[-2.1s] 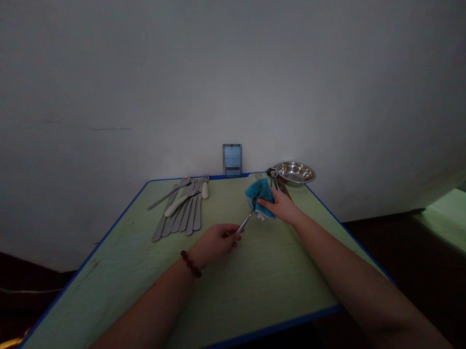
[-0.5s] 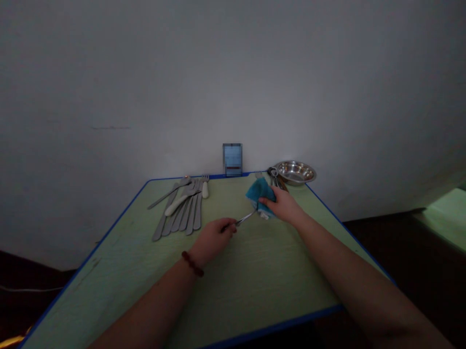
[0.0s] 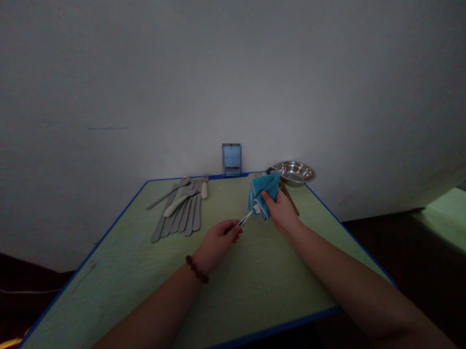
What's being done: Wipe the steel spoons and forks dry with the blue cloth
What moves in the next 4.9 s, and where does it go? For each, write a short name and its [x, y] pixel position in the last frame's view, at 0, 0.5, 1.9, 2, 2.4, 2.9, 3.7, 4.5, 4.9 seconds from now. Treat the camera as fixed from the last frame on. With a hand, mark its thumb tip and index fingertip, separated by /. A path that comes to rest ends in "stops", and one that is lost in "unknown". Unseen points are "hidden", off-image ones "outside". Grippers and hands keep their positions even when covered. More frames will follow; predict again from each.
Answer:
blue cloth: [263, 194] [257, 194] [256, 195] [254, 196] [253, 197] [252, 200] [253, 198] [247, 206] [241, 216]
round steel spoon: [250, 214] [249, 215] [248, 215] [248, 214] [251, 210] [253, 207] [255, 205] [251, 200] [242, 208]
left hand: [240, 227]/[244, 229] [243, 229]/[246, 226] [241, 229]/[244, 228] [242, 230]/[246, 230] [248, 232]/[251, 234] [249, 233]/[248, 233] [249, 236]/[248, 238] [238, 221]/[237, 227] [224, 208]/[222, 207]
right hand: [262, 193]/[262, 189] [258, 196]/[259, 191] [257, 194]/[257, 191] [256, 196]/[256, 193] [254, 198]/[254, 195] [252, 200]/[253, 197] [255, 196]/[256, 193] [248, 206]/[248, 202] [242, 216]/[241, 210]

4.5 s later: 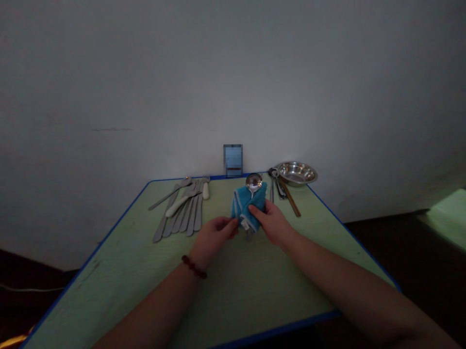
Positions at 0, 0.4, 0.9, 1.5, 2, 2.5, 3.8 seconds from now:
blue cloth: [248, 207] [242, 216] [241, 226] [239, 229] [237, 230] [237, 229] [238, 224]
round steel spoon: [252, 201] [243, 208] [234, 217] [233, 218] [225, 213] [218, 209] [210, 204]
left hand: [239, 221]/[238, 227] [225, 208]/[223, 207] [225, 209]/[225, 208] [227, 212]/[225, 217] [216, 205]/[214, 209] [207, 203]/[206, 205] [225, 209]/[226, 211]
right hand: [249, 207]/[249, 203] [243, 216]/[241, 210] [239, 230]/[236, 223] [239, 233]/[236, 225] [238, 234]/[235, 228] [238, 232]/[235, 225] [239, 227]/[236, 218]

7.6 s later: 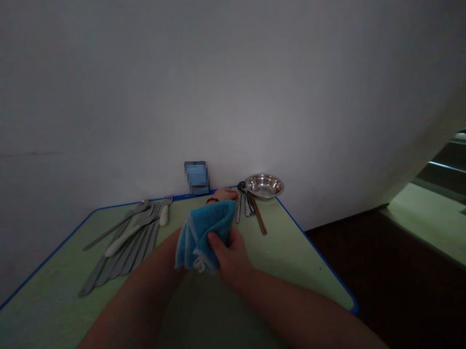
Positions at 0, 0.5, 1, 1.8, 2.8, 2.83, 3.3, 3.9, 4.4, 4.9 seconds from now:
long-handled steel spoon: [122, 222] [122, 222] [122, 222] [122, 223] [105, 206] [104, 206] [141, 219] [181, 231] [192, 242] [196, 241]

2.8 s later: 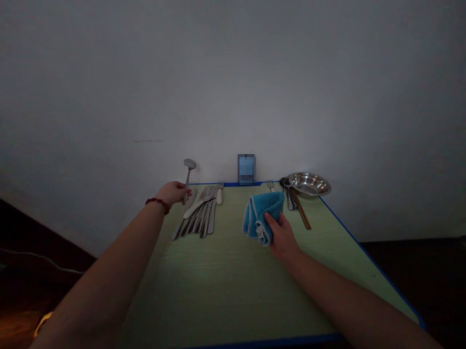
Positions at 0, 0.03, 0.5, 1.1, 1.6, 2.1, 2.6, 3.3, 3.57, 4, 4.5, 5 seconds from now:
long-handled steel spoon: [188, 179] [188, 179] [215, 192] [240, 207] [249, 217] [252, 217] [255, 222] stops
left hand: [191, 192]/[191, 194] [193, 192]/[193, 194] [217, 204]/[219, 201] [238, 224]/[236, 225] [244, 230]/[245, 228] [247, 233]/[246, 231] [250, 239]/[249, 238] [252, 240]/[252, 239] [253, 242]/[251, 238] [250, 240]/[250, 236] [246, 239]/[248, 233] [245, 239]/[249, 234]

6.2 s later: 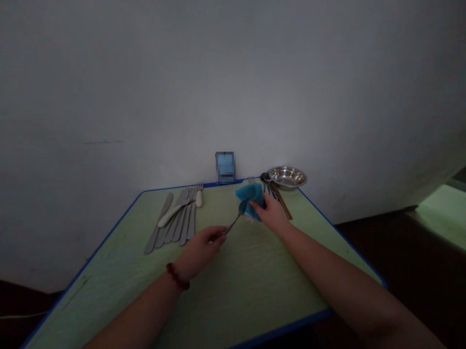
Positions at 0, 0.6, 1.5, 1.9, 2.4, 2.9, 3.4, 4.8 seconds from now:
blue cloth: [250, 200] [251, 201] [242, 210] [244, 207] [249, 203] [249, 199] [244, 208] [242, 220]
long-handled steel spoon: [235, 221] [238, 221] [235, 227] [236, 227] [236, 226] [234, 222] [232, 226] [230, 232]
left hand: [227, 237]/[231, 232] [232, 238]/[235, 232] [237, 239]/[239, 237] [238, 242]/[239, 239] [235, 242]/[237, 240] [230, 239]/[230, 240] [225, 238]/[227, 241] [223, 240]/[227, 241]
right hand: [251, 203]/[249, 197] [250, 202]/[249, 198] [242, 209]/[242, 206] [244, 206]/[245, 203] [247, 204]/[247, 200] [249, 205]/[248, 197] [256, 214]/[245, 204] [251, 222]/[241, 218]

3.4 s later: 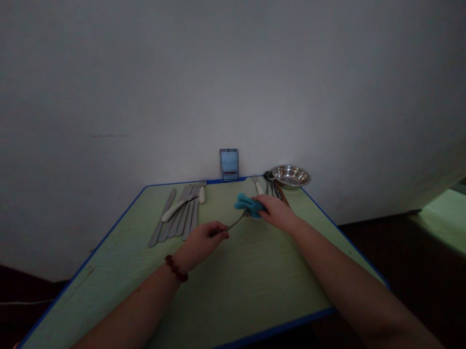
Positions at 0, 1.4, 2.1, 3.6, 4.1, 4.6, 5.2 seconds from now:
blue cloth: [248, 205] [246, 216] [243, 228] [252, 197] [249, 200] [245, 204] [250, 202]
long-handled steel spoon: [237, 222] [234, 228] [230, 233] [235, 215] [235, 214] [240, 214] [239, 217]
left hand: [230, 233]/[231, 236] [228, 235]/[231, 236] [229, 239]/[231, 244] [226, 224]/[228, 226] [228, 225]/[230, 226] [236, 230]/[237, 233] [236, 232]/[235, 236]
right hand: [260, 211]/[249, 201] [255, 219]/[245, 214] [255, 227]/[245, 225] [253, 200]/[253, 196] [250, 202]/[249, 200] [247, 204]/[245, 204] [249, 202]/[248, 199]

